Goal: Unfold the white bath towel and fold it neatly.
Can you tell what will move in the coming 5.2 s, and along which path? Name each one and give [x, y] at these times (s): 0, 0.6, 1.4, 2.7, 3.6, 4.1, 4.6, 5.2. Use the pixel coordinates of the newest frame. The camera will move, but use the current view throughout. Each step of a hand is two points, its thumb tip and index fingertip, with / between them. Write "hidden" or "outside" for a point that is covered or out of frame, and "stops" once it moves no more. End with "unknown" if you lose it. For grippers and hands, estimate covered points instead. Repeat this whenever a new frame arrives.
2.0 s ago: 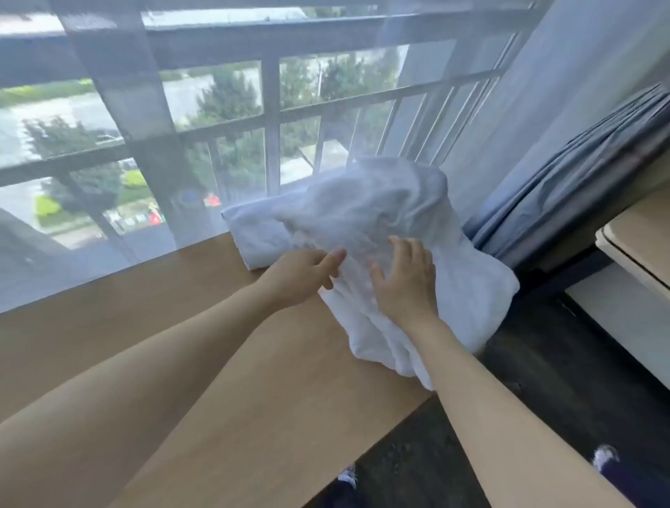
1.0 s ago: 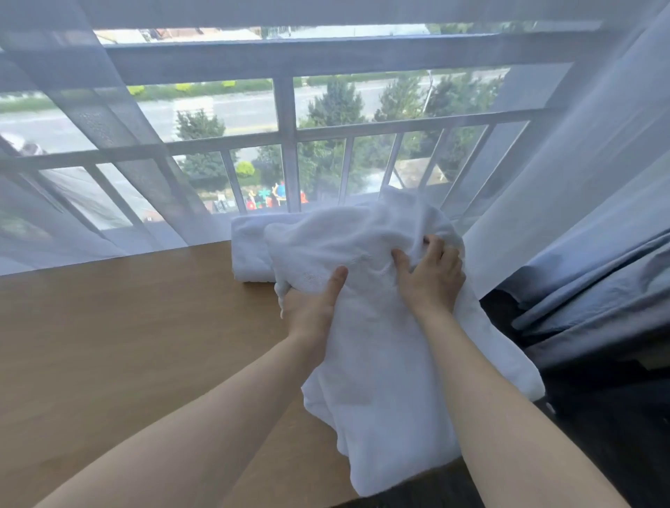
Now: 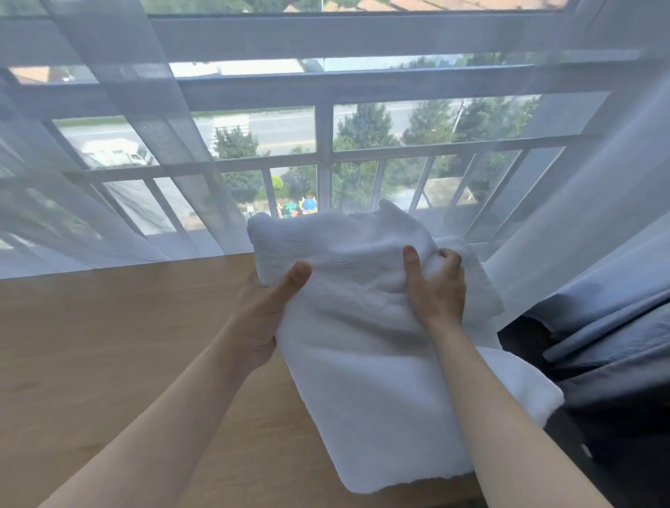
white bath towel: [377, 356] [251, 392] outside outside outside outside outside outside
left hand: [315, 264]/[314, 248] [56, 298]/[139, 268] outside outside outside unknown
right hand: [408, 247]/[438, 251] [287, 244]/[318, 275] outside outside outside outside outside outside

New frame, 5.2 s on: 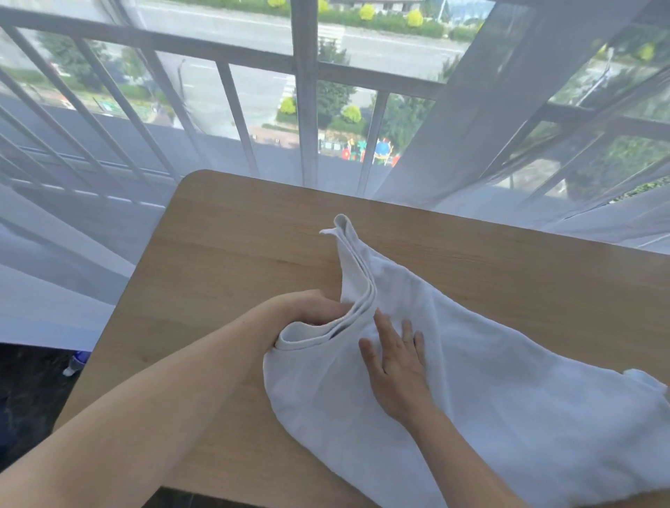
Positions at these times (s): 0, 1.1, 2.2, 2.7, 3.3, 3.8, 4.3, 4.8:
white bath towel: [450, 403] [464, 407] [496, 400] [490, 401] [473, 396] [434, 381] [416, 381] [404, 379]
left hand: [366, 311]/[339, 325] [335, 354]/[322, 376] [326, 264]/[329, 289] [355, 241]/[347, 266] [344, 229]/[357, 233] [246, 247]/[255, 273] [238, 327]/[215, 342] [237, 309]/[225, 327]
right hand: [367, 339]/[372, 306] [409, 320]/[390, 313] [445, 302]/[421, 290] [426, 298]/[400, 290] [357, 263]/[344, 238] [316, 301]/[326, 280] [309, 337]/[320, 293] [349, 283]/[366, 253]

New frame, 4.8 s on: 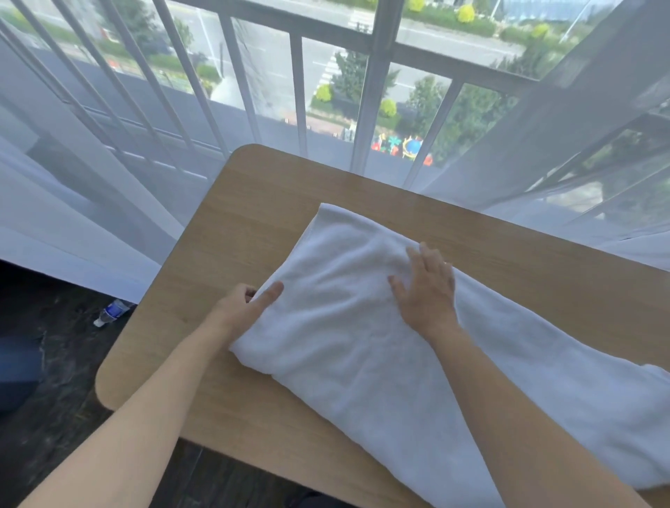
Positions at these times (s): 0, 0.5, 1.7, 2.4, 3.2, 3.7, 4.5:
white bath towel: [440, 377] [406, 378] [387, 345] [371, 328] [384, 315] [380, 326] [382, 350]
left hand: [282, 284]/[264, 300] [282, 305]/[263, 306] [259, 298]/[250, 296] [272, 283]/[266, 275] [358, 216]/[342, 209] [342, 229]/[311, 209] [350, 273]/[327, 244]
right hand: [391, 274]/[411, 246] [352, 239]/[373, 235] [378, 165]/[341, 214] [361, 219]/[339, 223] [350, 210]/[347, 199] [340, 200]/[346, 202] [337, 200]/[340, 205]

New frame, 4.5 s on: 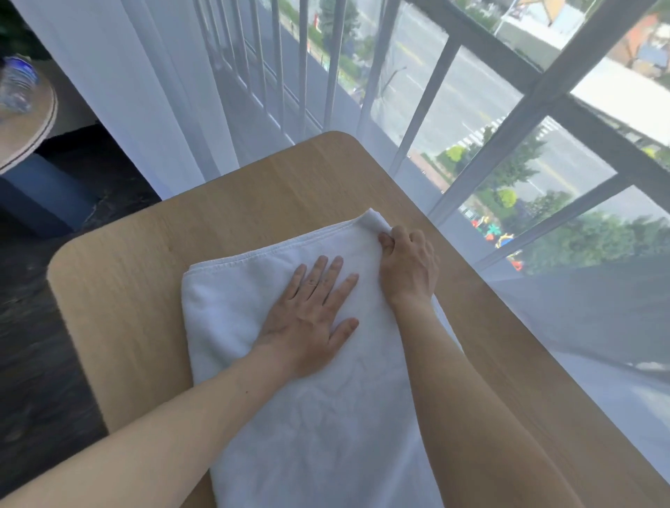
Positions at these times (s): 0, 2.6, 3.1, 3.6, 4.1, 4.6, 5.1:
white bath towel: [330, 424] outside outside outside outside outside outside
right hand: [392, 233]/[392, 241] outside outside outside outside outside outside

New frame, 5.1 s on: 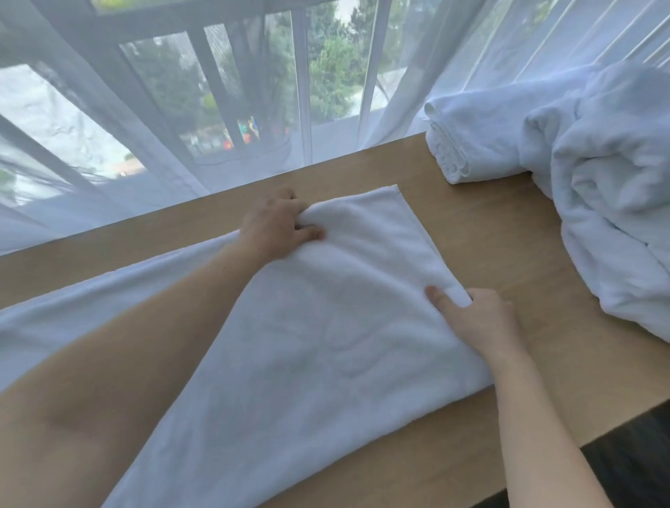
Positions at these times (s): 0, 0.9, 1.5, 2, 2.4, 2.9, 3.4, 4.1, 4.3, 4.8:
white bath towel: [215, 382] [226, 372] [172, 371] [183, 383] [191, 384] [207, 367] [214, 354] [225, 355] [218, 357] [213, 383]
left hand: [323, 229]/[300, 229] [337, 217]/[327, 193] [332, 325]/[320, 281] [356, 343]/[345, 294] [352, 341]/[330, 292] [317, 282]/[298, 248] [316, 283]/[302, 247] [325, 284]/[304, 248] [327, 288]/[306, 250] [276, 385]/[259, 336]
right hand: [427, 287]/[446, 320] [416, 227]/[419, 220] [400, 232]/[432, 233] [445, 278]/[469, 289] [367, 333]/[371, 298] [345, 288]/[344, 249] [353, 262]/[352, 228] [422, 317]/[459, 283] [434, 353]/[459, 310] [257, 379]/[272, 329]

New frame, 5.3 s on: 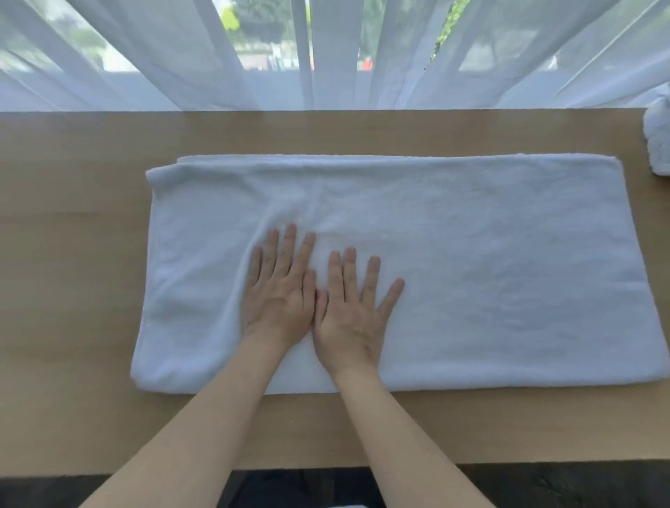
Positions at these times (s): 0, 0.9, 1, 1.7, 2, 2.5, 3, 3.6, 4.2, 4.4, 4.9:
white bath towel: [393, 272] [389, 269] [385, 267] [380, 272] [383, 273] [380, 270] [382, 275] [364, 283] [368, 274] [390, 269] [450, 240]
left hand: [306, 271]/[304, 232] [303, 318]/[304, 277] [276, 320]/[271, 277] [233, 202]/[223, 166] [247, 193]/[228, 158] [300, 214]/[307, 181] [249, 308]/[243, 265] [258, 330]/[252, 282] [434, 317]/[425, 267] [520, 291]/[508, 242] [638, 234]/[625, 202]
right hand: [326, 288]/[343, 254] [327, 288]/[344, 251] [327, 288]/[344, 250] [325, 289]/[346, 252] [327, 288]/[345, 252] [333, 294]/[345, 252] [334, 294]/[345, 253] [303, 313]/[338, 274] [475, 310]/[489, 271] [557, 300]/[573, 265] [618, 296]/[639, 283]

